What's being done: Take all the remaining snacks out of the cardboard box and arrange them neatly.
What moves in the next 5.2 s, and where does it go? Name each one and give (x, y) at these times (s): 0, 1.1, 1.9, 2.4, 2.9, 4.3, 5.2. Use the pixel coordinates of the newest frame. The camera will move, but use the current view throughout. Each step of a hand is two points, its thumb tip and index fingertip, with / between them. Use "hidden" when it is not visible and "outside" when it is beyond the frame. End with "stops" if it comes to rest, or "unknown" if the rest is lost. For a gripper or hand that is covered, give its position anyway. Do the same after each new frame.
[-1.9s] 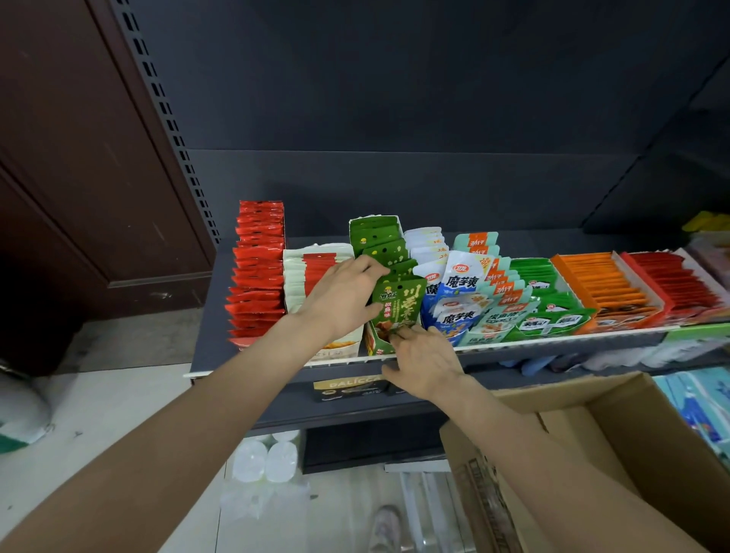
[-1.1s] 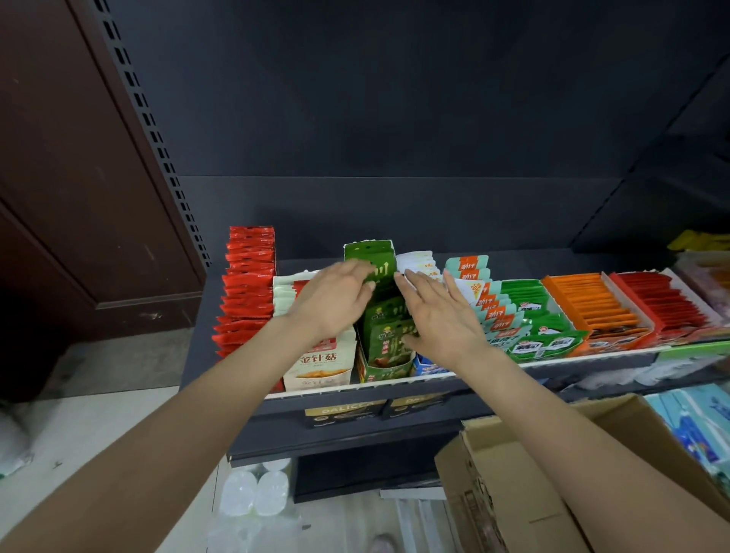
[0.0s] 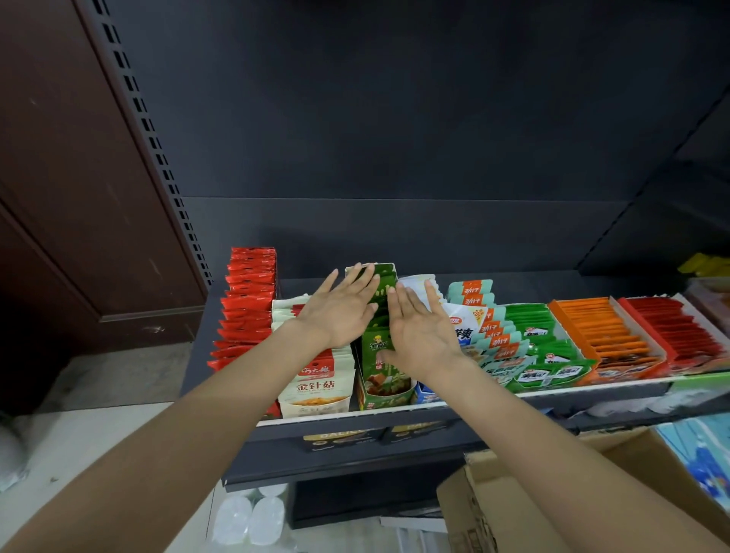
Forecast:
blue and white snack packets: (437, 314) (437, 314) (437, 314) (437, 314) (437, 314) (437, 314) (429, 344)
left hand: (374, 301)/(376, 270) (378, 341)/(380, 291) (361, 309)/(373, 282) (363, 304)/(387, 294) (368, 320)/(383, 301) (359, 299)/(347, 269) (385, 347)/(377, 289)
right hand: (372, 341)/(390, 277) (373, 408)/(378, 392) (378, 352)/(385, 299) (403, 376)/(399, 339) (407, 369)/(410, 329) (395, 298)/(389, 262) (429, 328)/(435, 282)

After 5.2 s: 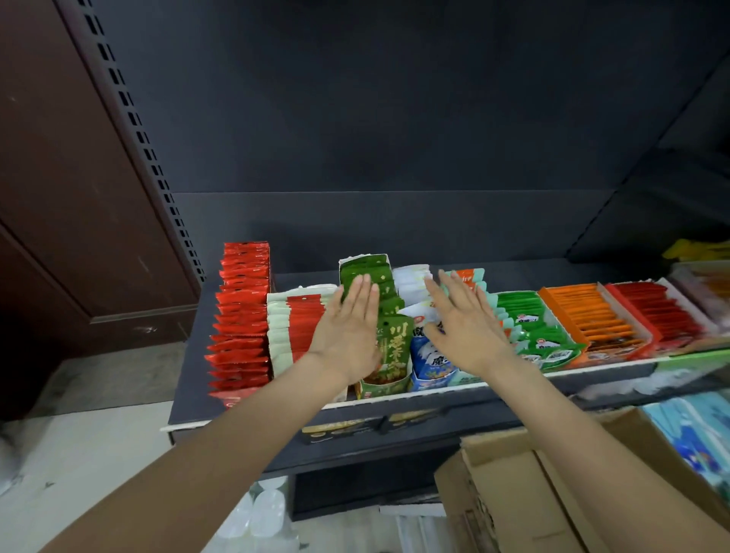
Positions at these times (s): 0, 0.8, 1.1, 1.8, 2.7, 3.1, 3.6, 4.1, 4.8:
blue and white snack packets: (425, 328) (480, 348) (490, 338) (487, 348) (485, 349) (483, 345) (490, 348) (495, 355) (479, 334)
left hand: (381, 336)/(371, 279) (417, 312)/(418, 301) (417, 299)/(425, 297) (460, 322)/(436, 309) (439, 344)/(447, 296) (417, 364)/(422, 289) (426, 360)/(454, 302) (437, 361)/(429, 317) (445, 345)/(422, 282)
right hand: (424, 316)/(429, 271) (465, 311)/(458, 302) (464, 321)/(460, 313) (440, 392)/(433, 366) (442, 387)/(431, 364) (455, 357)/(449, 297) (457, 379)/(463, 311) (447, 350)/(450, 302) (435, 344)/(441, 277)

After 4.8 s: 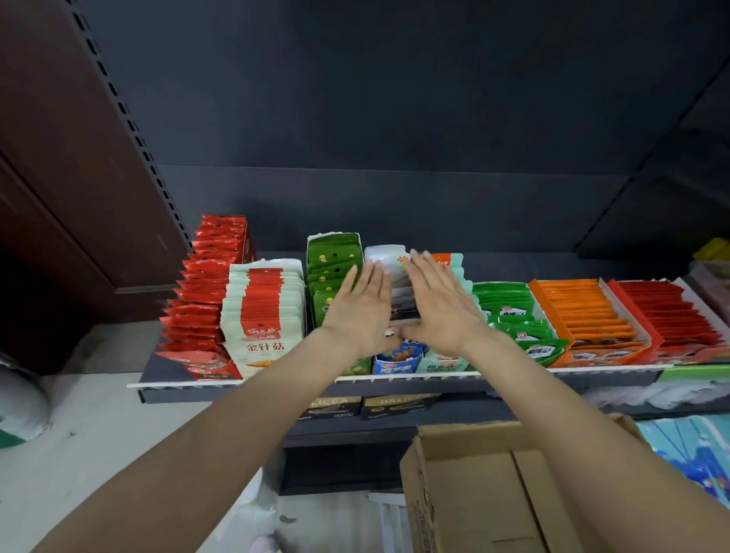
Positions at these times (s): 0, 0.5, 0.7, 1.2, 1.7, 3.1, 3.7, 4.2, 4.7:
left hand: (403, 327)/(385, 262) (392, 300)/(390, 274) (382, 259)/(379, 228) (383, 276)/(386, 261) (390, 277)/(391, 243) (341, 337)/(365, 294) (381, 307)/(386, 286) (399, 296)/(379, 257) (390, 273)/(377, 247)
right hand: (392, 326)/(407, 258) (392, 338)/(399, 279) (390, 337)/(402, 257) (390, 337)/(409, 255) (395, 331)/(409, 262) (427, 322)/(414, 262) (405, 329)/(410, 268) (400, 328)/(408, 258) (397, 328)/(407, 250)

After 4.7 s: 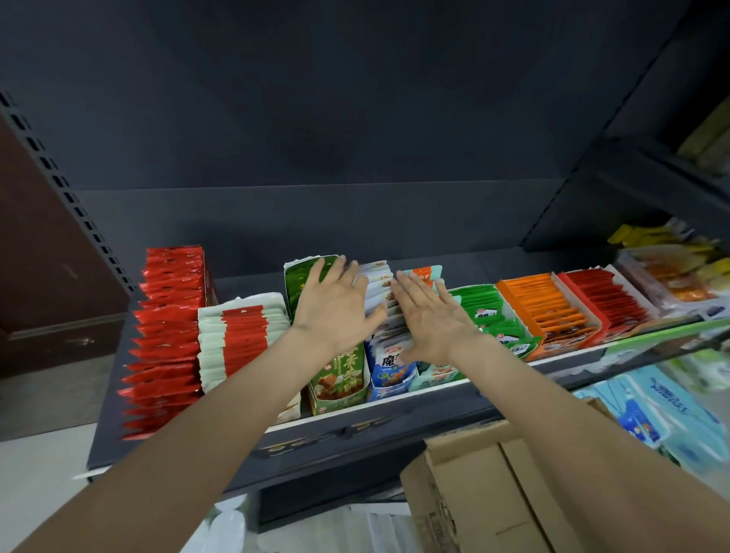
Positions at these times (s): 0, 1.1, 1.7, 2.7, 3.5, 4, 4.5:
blue and white snack packets: (382, 330) (399, 313) stops
left hand: (384, 298)/(362, 269) (439, 343)/(441, 299) (436, 344)/(440, 295) (452, 357)/(438, 315) (446, 353)/(437, 313) (455, 357)/(438, 318) (455, 357)/(429, 302)
right hand: (393, 351)/(393, 270) (465, 390)/(447, 364) (457, 382)/(439, 361) (429, 294)/(424, 273) (443, 309)/(439, 299) (456, 311)/(452, 301) (465, 309)/(438, 291)

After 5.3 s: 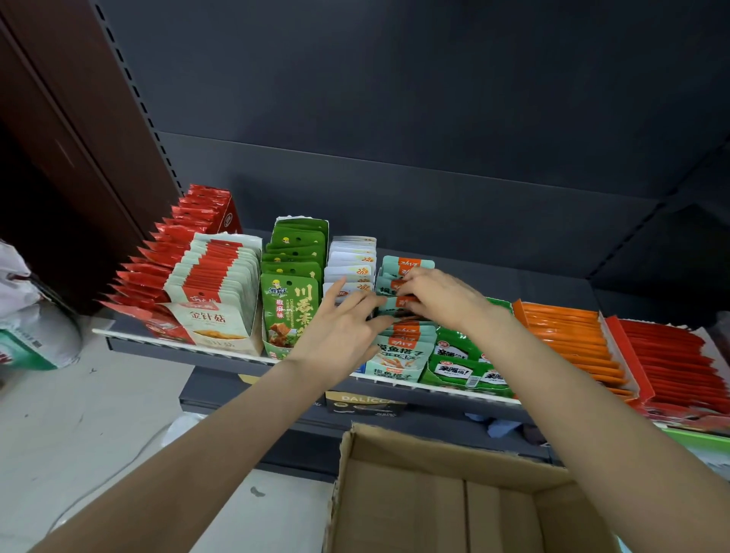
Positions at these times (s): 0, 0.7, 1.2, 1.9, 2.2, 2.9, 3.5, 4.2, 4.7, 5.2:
bright green snack packets: (471, 351) (471, 351) (471, 351) (471, 351) (471, 351) (471, 351) (471, 351) (482, 344) (487, 342) (479, 342)
left hand: (367, 355)/(379, 327) (368, 360)/(374, 336) (387, 329)/(380, 283) (417, 341)/(399, 270) (412, 352)/(397, 266) (417, 342)/(407, 261) (425, 307)/(431, 285) (466, 377)/(466, 323) (472, 383)/(463, 329) (475, 376)/(466, 334)
right hand: (402, 301)/(393, 290) (412, 298)/(409, 295) (417, 291)/(411, 275) (431, 295)/(427, 276) (411, 293)/(427, 268) (425, 287)/(442, 259) (469, 322)/(465, 302) (491, 374)/(481, 321) (494, 314)/(489, 294) (487, 326)/(480, 292)

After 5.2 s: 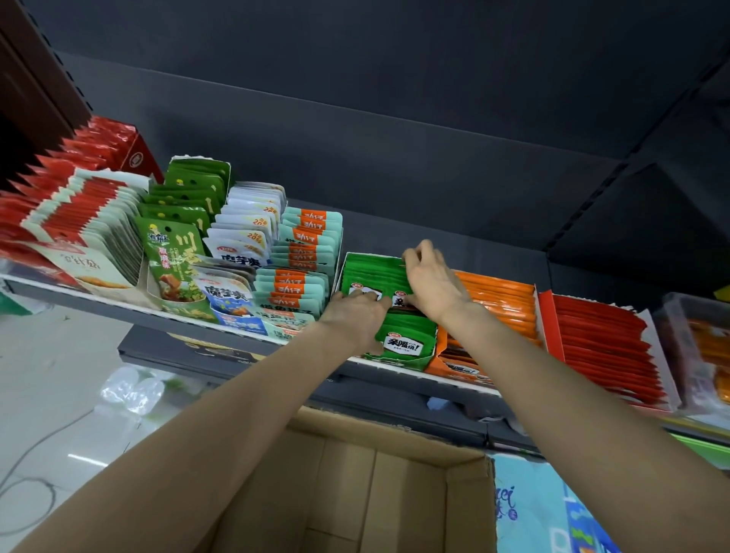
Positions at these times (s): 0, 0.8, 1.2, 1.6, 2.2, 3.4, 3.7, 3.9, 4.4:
left hand: (382, 345)/(384, 300) (382, 342)/(386, 300) (383, 339)/(386, 298) (385, 326)/(392, 290) (386, 346)/(392, 263) (345, 320)/(387, 262) (359, 297)/(374, 252) (355, 307)/(378, 241) (357, 315)/(379, 251)
right hand: (410, 294)/(406, 257) (403, 293)/(400, 261) (403, 299)/(398, 276) (404, 292)/(396, 261) (404, 348)/(411, 265) (405, 344)/(404, 284) (413, 320)/(411, 270) (414, 327)/(410, 273) (404, 329)/(411, 265)

